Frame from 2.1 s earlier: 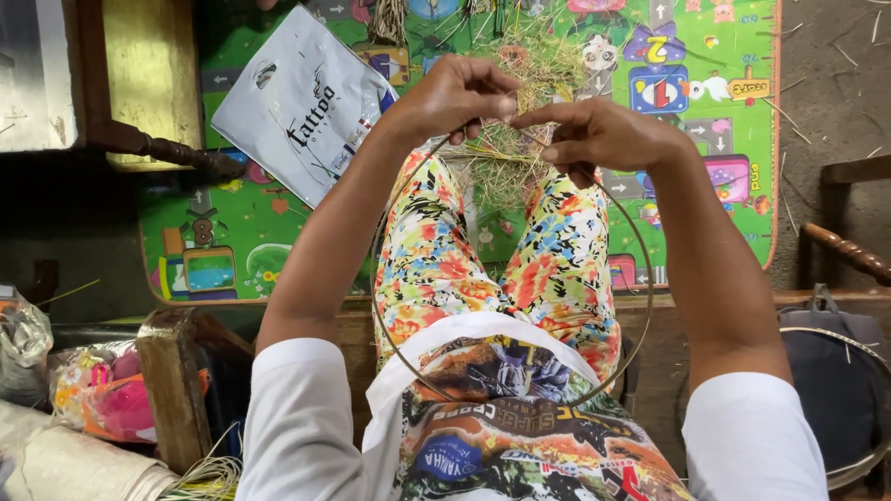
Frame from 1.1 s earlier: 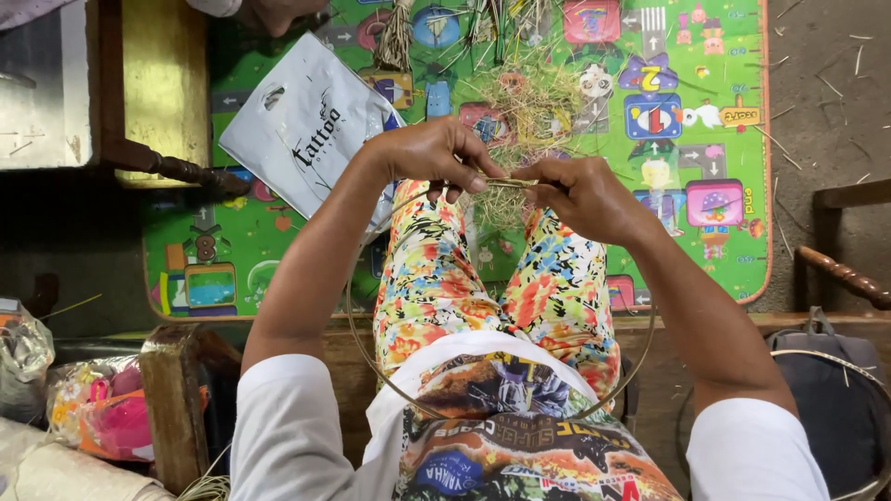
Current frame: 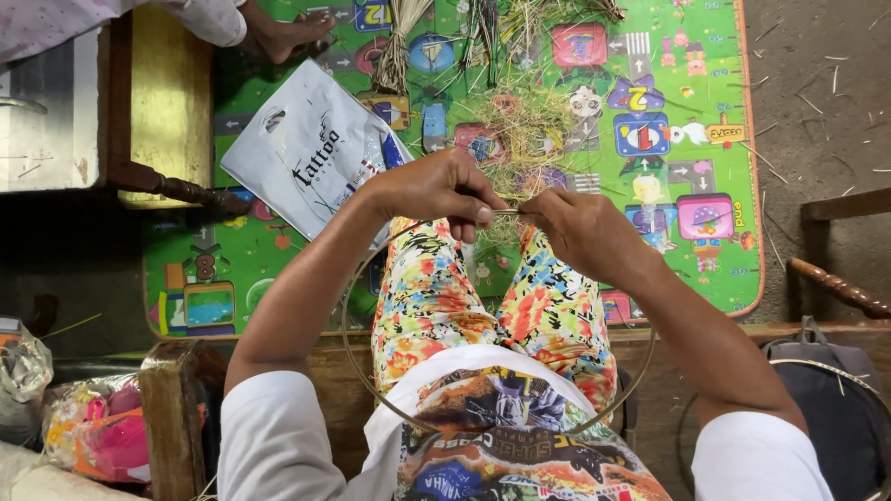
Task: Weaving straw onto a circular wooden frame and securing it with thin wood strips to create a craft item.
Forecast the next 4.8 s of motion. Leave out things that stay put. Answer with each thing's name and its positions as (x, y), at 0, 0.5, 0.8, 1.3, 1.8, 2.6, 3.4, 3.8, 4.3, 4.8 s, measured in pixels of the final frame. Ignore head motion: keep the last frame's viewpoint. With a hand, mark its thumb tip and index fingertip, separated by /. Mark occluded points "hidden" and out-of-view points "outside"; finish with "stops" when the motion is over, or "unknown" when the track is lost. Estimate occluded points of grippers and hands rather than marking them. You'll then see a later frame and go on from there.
open-ended thin wooden hoop: (498, 323) (502, 322) (504, 316) (522, 193) (514, 216) (521, 223) (530, 226) (530, 226) (512, 224) (522, 225)
left hand: (488, 218)/(500, 214) (499, 212)/(509, 213) (509, 195)/(518, 200) (537, 132)/(525, 136) (509, 170)/(501, 178) (517, 200)/(513, 203) (523, 200)/(521, 201) (527, 196)/(523, 197) (512, 157)/(498, 185) (527, 187)/(534, 202)
right hand: (526, 214)/(528, 218) (532, 215)/(539, 220) (540, 203)/(547, 208) (553, 125)/(563, 135) (534, 169)/(541, 173) (536, 184)/(551, 206) (544, 186)/(563, 209) (545, 185)/(562, 208) (539, 182)/(561, 202) (539, 188)/(559, 212)

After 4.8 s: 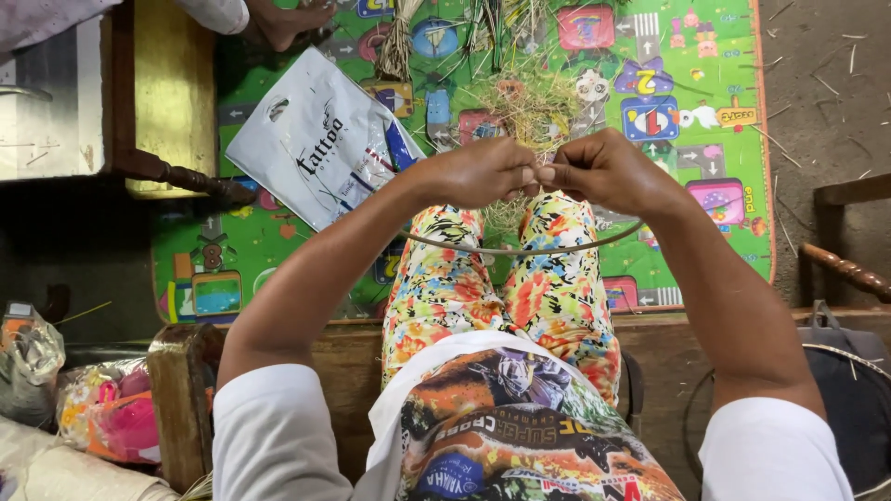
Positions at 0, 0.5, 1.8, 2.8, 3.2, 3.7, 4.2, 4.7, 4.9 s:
open-ended thin wooden hoop: (526, 212) (527, 213) (409, 182) (535, 156) (525, 163) (582, 150) (523, 232) (542, 234) (541, 235)
left hand: (531, 173)/(538, 188) (528, 178)/(538, 193) (387, 113)/(388, 110) (523, 267)/(530, 265) (516, 271)/(514, 266) (469, 170)/(484, 185) (492, 187)/(498, 212) (531, 219)/(533, 244) (529, 223)/(527, 247)
right hand: (543, 173)/(563, 197) (545, 178)/(566, 202) (682, 158)/(639, 152) (649, 131)/(641, 121) (632, 138)/(626, 127) (676, 122)/(633, 148) (599, 159)/(601, 158) (553, 218)/(569, 240) (547, 224)/(561, 244)

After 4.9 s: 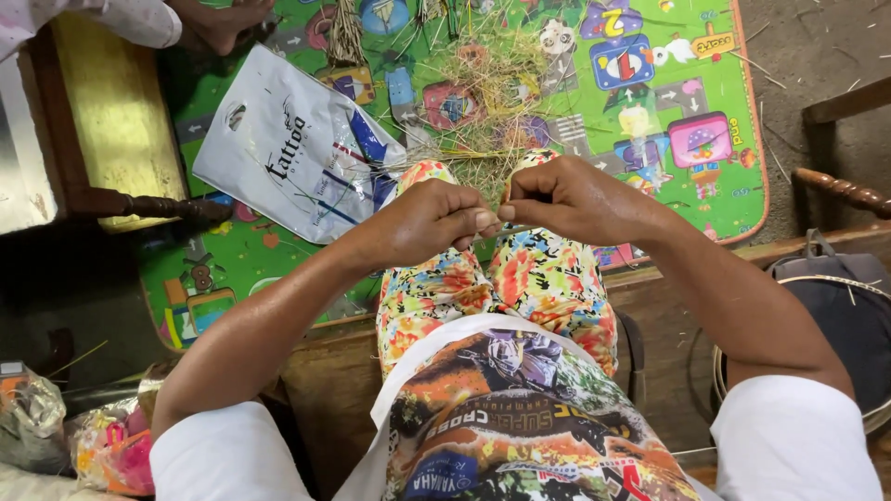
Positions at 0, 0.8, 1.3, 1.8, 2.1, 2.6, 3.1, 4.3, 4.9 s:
open-ended thin wooden hoop: (501, 223) (493, 230) (505, 213) (445, 145) (392, 89) (415, 113) hidden (491, 214) (490, 225)
tied round wooden hoop: (810, 355) (810, 355) (814, 349) (840, 357) (854, 377) (879, 392) (534, 183) (487, 229) (485, 230)
tied round wooden hoop: (812, 360) (812, 360) (812, 360) (822, 355) (837, 377) (819, 365) stops
left hand: (486, 212)/(489, 237) (487, 230)/(491, 245) (448, 212)/(461, 229) (354, 147)/(365, 153) (239, 117)/(249, 137) (264, 139)/(285, 154) unknown
right hand: (505, 211)/(525, 228) (501, 221)/(517, 232) (732, 280)/(746, 289) (744, 336)/(755, 344) (740, 349)/(745, 355) (819, 387)/(815, 389) (546, 307)/(546, 314) (593, 229)/(597, 207) (593, 214)/(593, 200)

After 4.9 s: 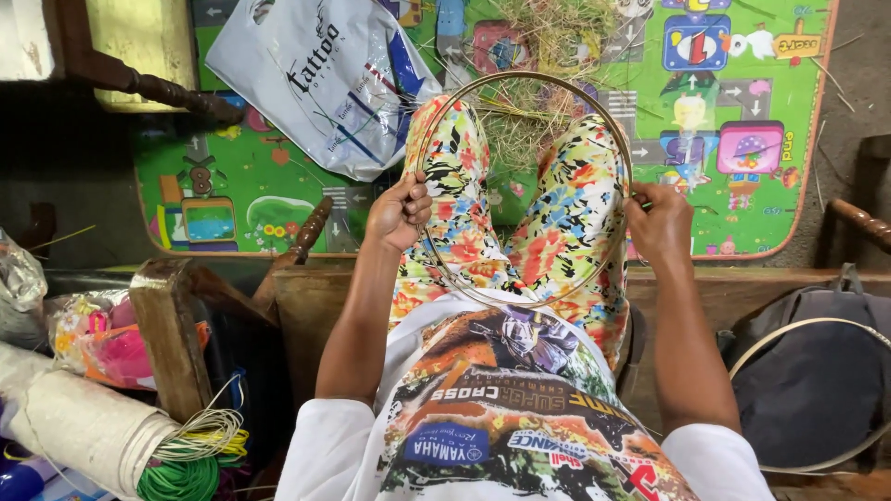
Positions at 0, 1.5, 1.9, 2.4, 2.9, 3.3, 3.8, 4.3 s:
open-ended thin wooden hoop: (522, 188) (574, 219) (570, 215) (564, 211) (558, 217) (498, 137) (528, 170) (524, 182)
left hand: (412, 174)/(423, 174) (482, 138)/(493, 152) (466, 151)/(476, 141) (468, 124)/(479, 146) (456, 156)/(457, 172) (372, 110)/(385, 114) (415, 138)/(426, 138) (420, 154)/(430, 152)
right hand: (630, 199)/(634, 184) (504, 131)/(501, 136) (500, 126)/(504, 138) (497, 120)/(498, 138) (482, 140)/(474, 155) (631, 158)/(633, 114) (635, 170)/(643, 147) (627, 188)/(634, 166)

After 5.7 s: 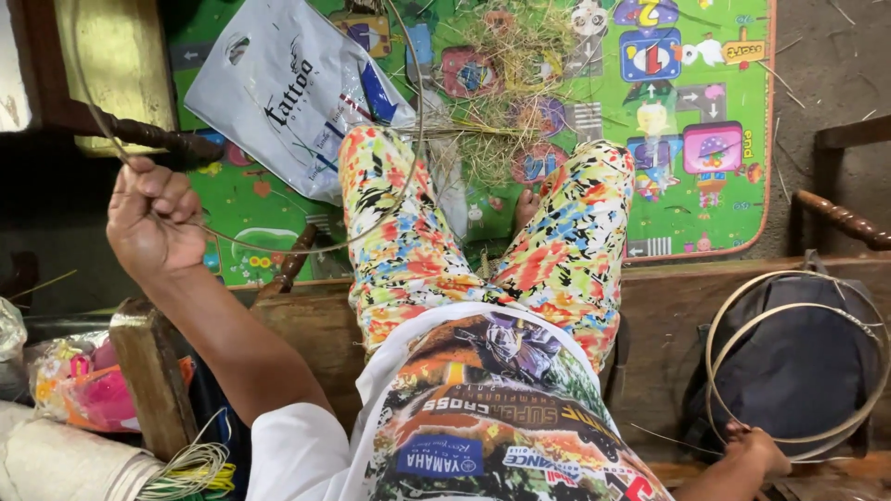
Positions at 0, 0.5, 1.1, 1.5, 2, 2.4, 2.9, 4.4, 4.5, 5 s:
open-ended thin wooden hoop: (244, 97) (335, 106) (424, 121) (438, 18) (502, 8) (511, 5) (504, 9) (494, 258) (493, 268) (490, 280)
thin pale binding strip: hidden hidden hidden hidden hidden (588, 103) (589, 116) (736, 439) (734, 456) (662, 430)
left hand: (142, 173)/(141, 166) (209, 160)/(217, 159) (308, 144)/(313, 142) (377, 44)/(387, 46) (464, 34)/(477, 43) (471, 34)/(480, 43) (462, 38)/(471, 46) (468, 203)/(471, 234) (476, 210)/(480, 241) (497, 223)/(499, 254)
right hand: (770, 478)/(751, 447) (763, 424)/(763, 451) (747, 256)/(766, 252) (615, 138)/(619, 128) (581, 111)/(576, 109) (576, 99)/(560, 86) (571, 107)/(566, 104) (746, 468)/(789, 470) (748, 490)/(797, 500) (724, 460)/(712, 488)

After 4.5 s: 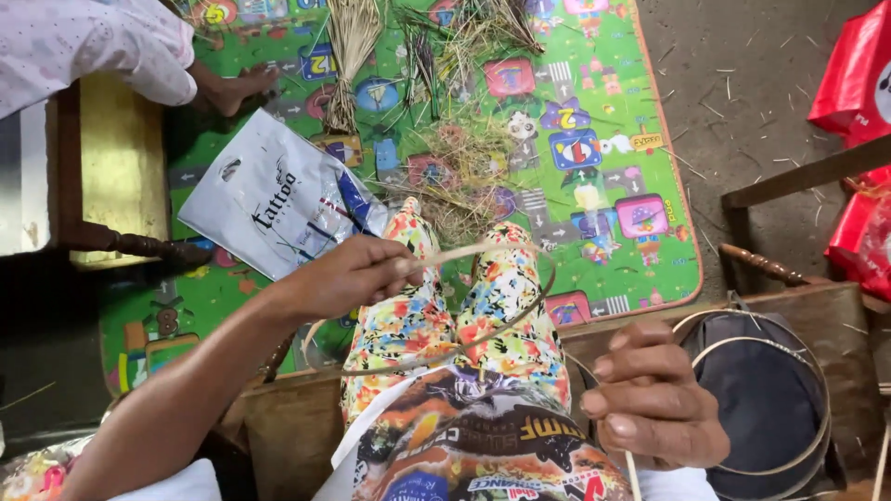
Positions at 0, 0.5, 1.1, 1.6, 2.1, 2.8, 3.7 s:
thin pale binding strip: (620, 429) (597, 443) (615, 337) (562, 427) stops
left hand: (410, 264)/(418, 290) (430, 275)/(437, 301) (419, 245)/(427, 263) (429, 244)/(430, 263) (447, 271)/(451, 290) (459, 284)/(466, 298) (428, 302)/(435, 310)
right hand: (602, 431)/(619, 421) (634, 449)/(633, 480) (603, 208)/(595, 219) (635, 208)/(631, 217) (459, 259)/(488, 281) (474, 276)/(497, 293) (465, 281)/(490, 295)

